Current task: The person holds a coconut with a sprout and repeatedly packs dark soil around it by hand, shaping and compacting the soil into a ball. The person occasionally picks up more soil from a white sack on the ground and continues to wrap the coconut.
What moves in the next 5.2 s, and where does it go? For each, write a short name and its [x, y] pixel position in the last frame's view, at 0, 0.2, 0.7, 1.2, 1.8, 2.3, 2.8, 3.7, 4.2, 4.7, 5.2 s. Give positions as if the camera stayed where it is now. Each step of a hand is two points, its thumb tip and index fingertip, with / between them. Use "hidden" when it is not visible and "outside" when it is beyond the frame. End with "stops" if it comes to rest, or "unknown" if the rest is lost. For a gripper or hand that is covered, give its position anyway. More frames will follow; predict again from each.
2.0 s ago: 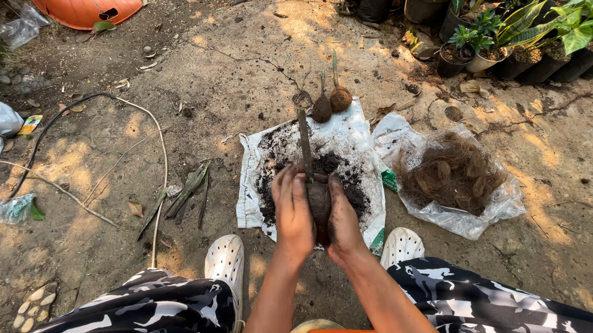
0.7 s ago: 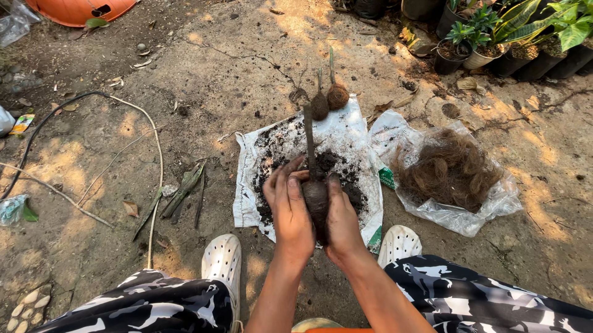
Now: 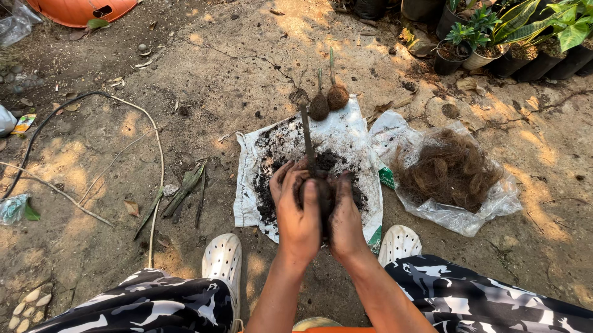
soil-covered ball with sprout: [317, 197] [308, 202] [308, 202] [300, 201] [298, 204] [282, 204] [298, 208] [312, 200] [315, 204] [314, 200] [295, 195]
left hand: [311, 184]/[316, 177] [280, 174]/[305, 162] [271, 179]/[297, 167] [245, 183]/[296, 164] [244, 185]/[299, 174] [224, 184]/[278, 166] [240, 183]/[294, 178] [278, 186]/[303, 166] [282, 185]/[318, 172] [293, 177]/[306, 173] [284, 171]/[298, 169]
right hand: [345, 178]/[314, 189] [322, 182]/[301, 179] [335, 184]/[306, 179] [294, 209]/[292, 181] [304, 205]/[292, 181] [296, 217]/[290, 181] [326, 183]/[298, 180] [336, 182]/[310, 182] [335, 179]/[306, 180] [336, 176]/[305, 174] [343, 169]/[302, 168]

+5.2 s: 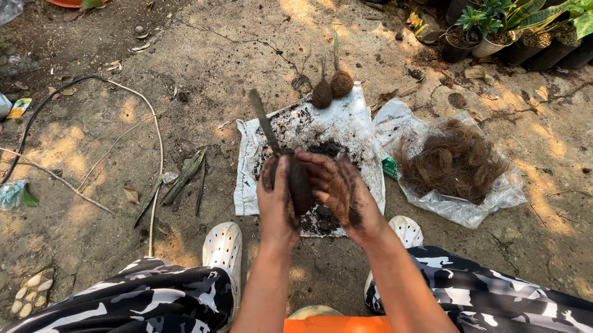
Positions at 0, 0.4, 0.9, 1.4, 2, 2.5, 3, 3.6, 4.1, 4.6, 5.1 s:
soil-covered ball with sprout: [296, 184] [266, 188] [278, 199] [293, 209] [291, 206] [287, 191] [284, 184] [270, 184] [255, 185] [256, 184] [262, 181]
left hand: [286, 160]/[300, 157] [240, 164]/[255, 163] [257, 175]/[268, 173] [273, 187]/[283, 185] [271, 183]/[281, 182] [264, 167]/[278, 165] [246, 160]/[283, 153] [230, 163]/[264, 151] [223, 171]/[249, 156] [217, 163]/[248, 151] [225, 168]/[252, 152]
right hand: [346, 158]/[303, 157] [390, 131]/[374, 132] [348, 201]/[347, 194] [349, 215]/[340, 195] [344, 198]/[340, 195] [359, 164]/[346, 157] [354, 158]/[340, 150] [317, 171]/[310, 160] [282, 224]/[276, 187] [281, 222]/[280, 178] [280, 227]/[282, 180]

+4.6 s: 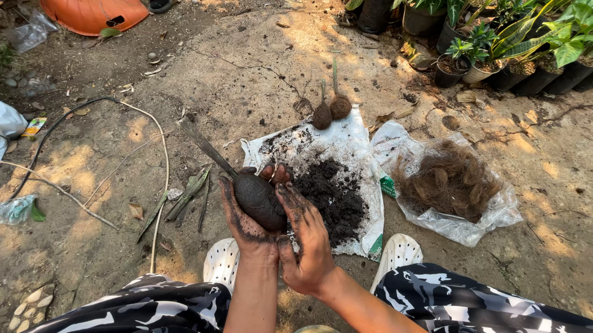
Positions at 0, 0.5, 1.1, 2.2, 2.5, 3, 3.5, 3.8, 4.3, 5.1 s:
left hand: [221, 180]/[251, 170] [229, 185]/[255, 171] [218, 185]/[241, 172] [223, 182]/[248, 169] [213, 182]/[236, 168] [214, 181]/[237, 168] [215, 183]/[239, 168] [221, 184]/[245, 168] [213, 185]/[237, 169] [233, 186]/[258, 173]
right hand: [282, 239]/[282, 196] [281, 243]/[283, 197] [278, 255]/[279, 205] [295, 246]/[289, 191] [310, 242]/[285, 192] [296, 259]/[287, 199] [270, 258]/[284, 199] [274, 256]/[288, 198] [270, 247]/[273, 197] [283, 240]/[277, 191]

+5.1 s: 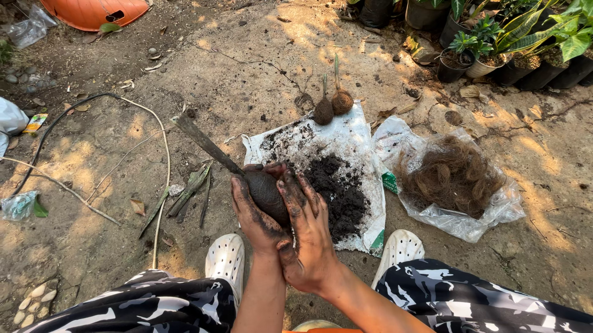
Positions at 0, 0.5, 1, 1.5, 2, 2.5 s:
soil-covered ball with sprout: [266, 194] [318, 201] [308, 205] [316, 202] [312, 202] [320, 200]
left hand: [234, 182]/[259, 169] [292, 198]/[305, 170] [279, 177]/[307, 174] [286, 179]/[302, 167] [295, 179]/[305, 178] [277, 187]/[303, 161]
right hand: [284, 236]/[278, 186] [347, 177]/[320, 180] [348, 178]/[312, 182] [342, 174]/[310, 178] [325, 178]/[302, 188] [341, 169]/[311, 170]

